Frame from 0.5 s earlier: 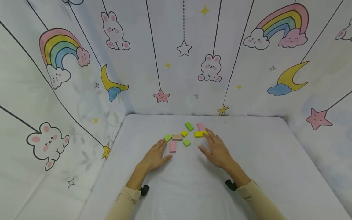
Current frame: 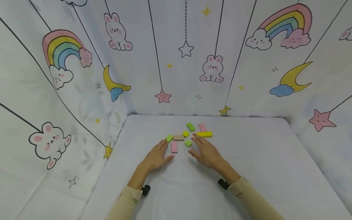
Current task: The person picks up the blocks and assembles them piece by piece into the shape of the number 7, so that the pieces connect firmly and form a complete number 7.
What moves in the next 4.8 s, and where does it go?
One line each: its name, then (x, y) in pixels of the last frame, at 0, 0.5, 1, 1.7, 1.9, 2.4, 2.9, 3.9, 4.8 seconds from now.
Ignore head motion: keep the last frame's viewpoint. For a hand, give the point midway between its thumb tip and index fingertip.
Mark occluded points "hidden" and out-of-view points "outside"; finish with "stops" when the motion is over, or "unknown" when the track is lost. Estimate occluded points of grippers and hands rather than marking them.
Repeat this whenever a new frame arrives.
pink rectangular block: (175, 147) (175, 147) (175, 147) (175, 147) (174, 149) (176, 150) (178, 152) (185, 154) (193, 156)
right hand: (191, 145) (184, 147) (180, 147) (174, 151) (174, 151) (176, 152) (179, 153) (185, 155) (192, 158)

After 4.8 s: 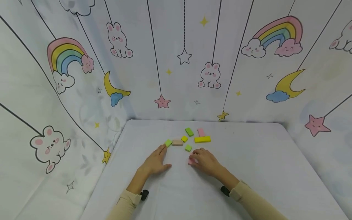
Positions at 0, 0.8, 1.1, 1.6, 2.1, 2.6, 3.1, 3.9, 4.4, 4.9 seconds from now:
pink rectangular block: (191, 161) (196, 163) (197, 164) (199, 166) (200, 168) (200, 171) (199, 173) (197, 179) stops
right hand: (191, 162) (197, 165) (199, 166) (200, 168) (201, 171) (201, 173) (200, 176) (198, 182) (197, 182) (198, 172)

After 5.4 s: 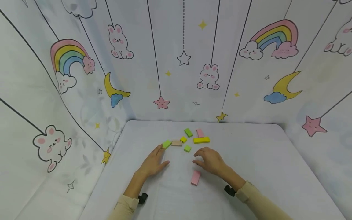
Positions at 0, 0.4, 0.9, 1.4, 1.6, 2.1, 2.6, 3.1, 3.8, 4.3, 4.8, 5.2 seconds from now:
natural wood block: (177, 143) (177, 143) (177, 143) (177, 143) (176, 143) (176, 143) (176, 143) (180, 142) (187, 143) (190, 144) (193, 145) (196, 146)
long yellow block: (202, 140) (202, 140) (202, 140) (202, 140) (202, 140) (202, 140) (202, 140) (202, 140) (202, 140) (208, 138) stops
left hand: (167, 156) (168, 159) (182, 172) (194, 193) (195, 197) stops
right hand: (195, 161) (193, 153) (189, 145) (184, 143) (182, 144) (179, 144) (180, 143) (184, 143) (191, 143) (189, 142) (192, 142) (196, 143)

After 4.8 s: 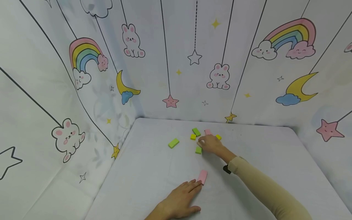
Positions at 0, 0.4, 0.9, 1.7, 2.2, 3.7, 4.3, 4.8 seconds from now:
natural wood block: (201, 144) (204, 146) (206, 147) (208, 149) (209, 151) (211, 154) (211, 156) (209, 159)
right hand: (200, 142) (204, 143) (208, 149) (208, 149) (209, 150) (211, 154) (210, 156) (209, 158)

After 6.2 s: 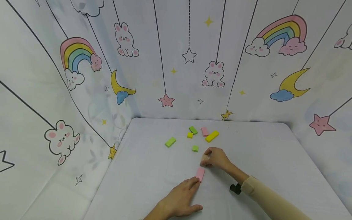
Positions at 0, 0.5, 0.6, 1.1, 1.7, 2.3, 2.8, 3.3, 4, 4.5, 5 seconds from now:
natural wood block: (205, 160) (204, 162) (204, 162) (204, 162) (204, 162) (204, 163) (204, 163) (204, 164) (203, 167) stops
right hand: (205, 160) (204, 162) (204, 162) (204, 162) (204, 162) (204, 162) (204, 163) (204, 165) (202, 168) (202, 167) (206, 158)

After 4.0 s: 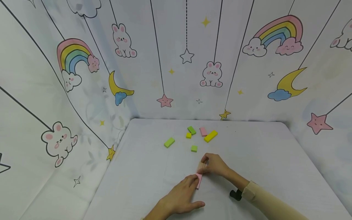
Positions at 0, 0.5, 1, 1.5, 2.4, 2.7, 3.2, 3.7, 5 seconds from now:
pink rectangular block: (203, 131) (203, 131) (203, 131) (203, 131) (203, 131) (202, 132) (202, 133) (201, 135) (201, 140)
right hand: (201, 168) (201, 168) (204, 158) (205, 141) (205, 131) (204, 130) (203, 132) (201, 134) (202, 141)

